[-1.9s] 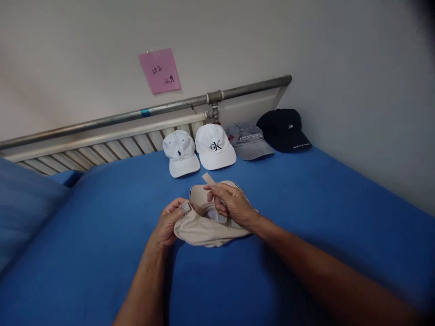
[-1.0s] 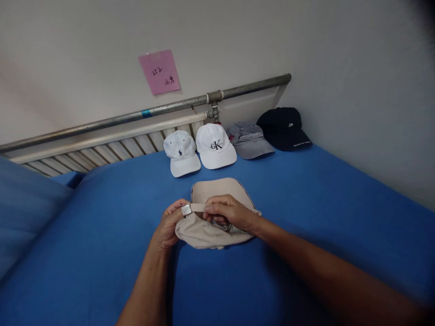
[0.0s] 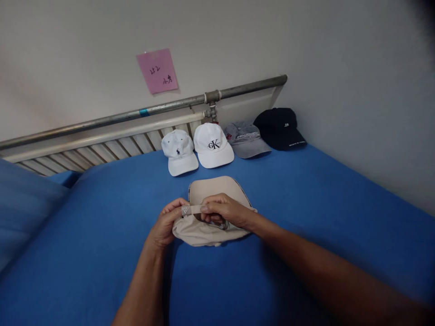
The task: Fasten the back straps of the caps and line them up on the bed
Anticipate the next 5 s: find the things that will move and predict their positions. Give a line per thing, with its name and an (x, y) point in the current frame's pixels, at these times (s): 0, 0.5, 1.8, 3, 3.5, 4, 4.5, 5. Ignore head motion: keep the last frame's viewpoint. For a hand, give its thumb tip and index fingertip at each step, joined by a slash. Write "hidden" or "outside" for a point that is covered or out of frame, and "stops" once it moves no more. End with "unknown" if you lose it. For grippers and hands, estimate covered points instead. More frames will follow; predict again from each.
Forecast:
beige baseball cap: (213, 214) (212, 213) (214, 220) (217, 227) (217, 227) (217, 228) (215, 228) (217, 231)
left hand: (189, 206)/(187, 209) (187, 205)/(186, 208) (188, 209)/(183, 215) (190, 217)/(184, 218) (191, 217)/(184, 218) (190, 217)/(184, 218) (192, 216)/(184, 219) (181, 208)/(187, 213)
right hand: (202, 208)/(204, 219) (201, 212)/(204, 216) (201, 214)/(204, 221) (197, 216)/(198, 219) (197, 219)/(199, 222) (197, 219)/(199, 222) stops

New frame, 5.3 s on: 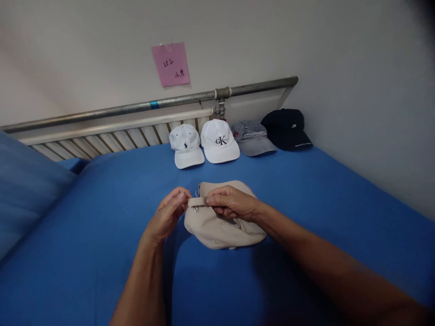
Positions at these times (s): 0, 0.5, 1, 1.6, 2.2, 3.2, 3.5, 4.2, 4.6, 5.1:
beige baseball cap: (226, 216) (226, 218) (226, 218) (226, 219) (230, 221) (227, 222) (235, 219) (237, 222) (236, 219) (238, 219)
left hand: (185, 192)/(189, 200) (195, 208)/(188, 215) (194, 208)/(190, 214) (193, 204)/(190, 207) (207, 218)/(205, 204) (207, 234)/(210, 231) (211, 230)/(214, 230) (208, 216)/(208, 211) (210, 212)/(204, 207) (213, 209)/(204, 207)
right hand: (204, 200)/(215, 206) (204, 207)/(212, 213) (204, 205)/(213, 212) (205, 206)/(198, 199) (215, 223)/(205, 215) (214, 230)/(206, 222) (214, 233)/(212, 230) (224, 226)/(222, 228) (221, 223)/(224, 224) (222, 217)/(223, 220)

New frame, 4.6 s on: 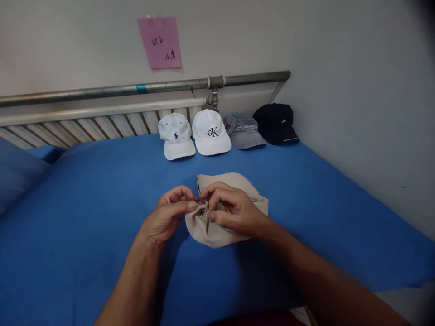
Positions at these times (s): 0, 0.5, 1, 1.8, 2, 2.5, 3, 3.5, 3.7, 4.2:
right hand: (210, 214)/(212, 215) (211, 209)/(212, 212) (210, 203)/(210, 205) (209, 204)/(208, 204) (210, 205)/(209, 205) (208, 202)/(209, 200) (208, 201)/(208, 200) (209, 204)/(209, 204) (208, 203)/(210, 205) (205, 210)/(205, 211)

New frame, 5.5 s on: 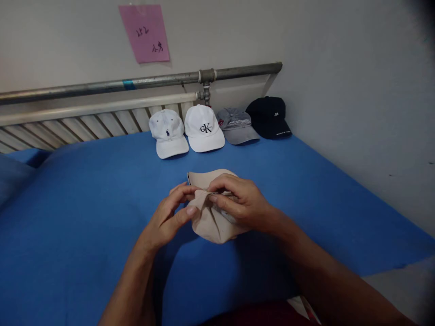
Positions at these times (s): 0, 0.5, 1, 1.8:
beige baseball cap: (219, 206) (215, 219) (214, 221) (214, 223)
left hand: (196, 207)/(200, 192) (196, 216)/(199, 211) (203, 222)/(196, 222) (195, 227)/(198, 215)
right hand: (213, 196)/(209, 197) (216, 202)/(211, 197) (208, 211)/(203, 203) (207, 215)/(207, 209)

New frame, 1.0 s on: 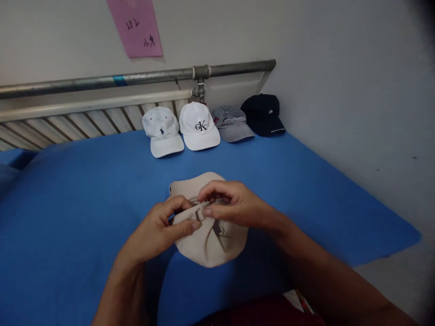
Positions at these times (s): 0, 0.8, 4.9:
beige baseball cap: (209, 220) (210, 222) (167, 228)
left hand: (198, 221)/(191, 222) (190, 227)/(193, 215) unknown
right hand: (204, 211)/(199, 202) (202, 214)/(203, 208) (199, 199)/(196, 197)

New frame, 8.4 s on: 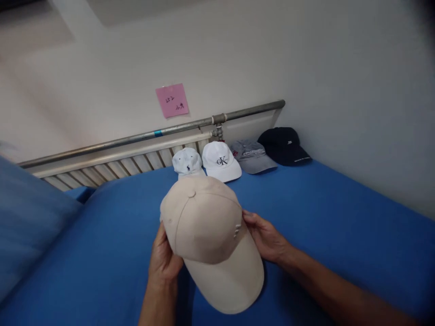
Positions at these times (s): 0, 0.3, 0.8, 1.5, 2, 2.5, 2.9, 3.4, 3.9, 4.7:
beige baseball cap: (211, 239) (226, 251) (227, 249) (241, 220) (195, 194) (147, 192) (153, 174) (157, 177) stops
left hand: (172, 217)/(176, 208) (180, 222)/(187, 212) (177, 223)/(189, 211) (219, 231)/(220, 223) (184, 226)/(180, 207) (147, 212)/(142, 202) (152, 189)/(149, 182) (149, 193)/(145, 188) (152, 189)/(145, 190) (166, 190)/(148, 186)
right hand: (241, 216)/(236, 212) (255, 204)/(241, 205) (251, 207)/(239, 204) (264, 190)/(262, 189) (243, 198)/(234, 205) (216, 228)/(214, 233) (215, 233)/(215, 237) stops

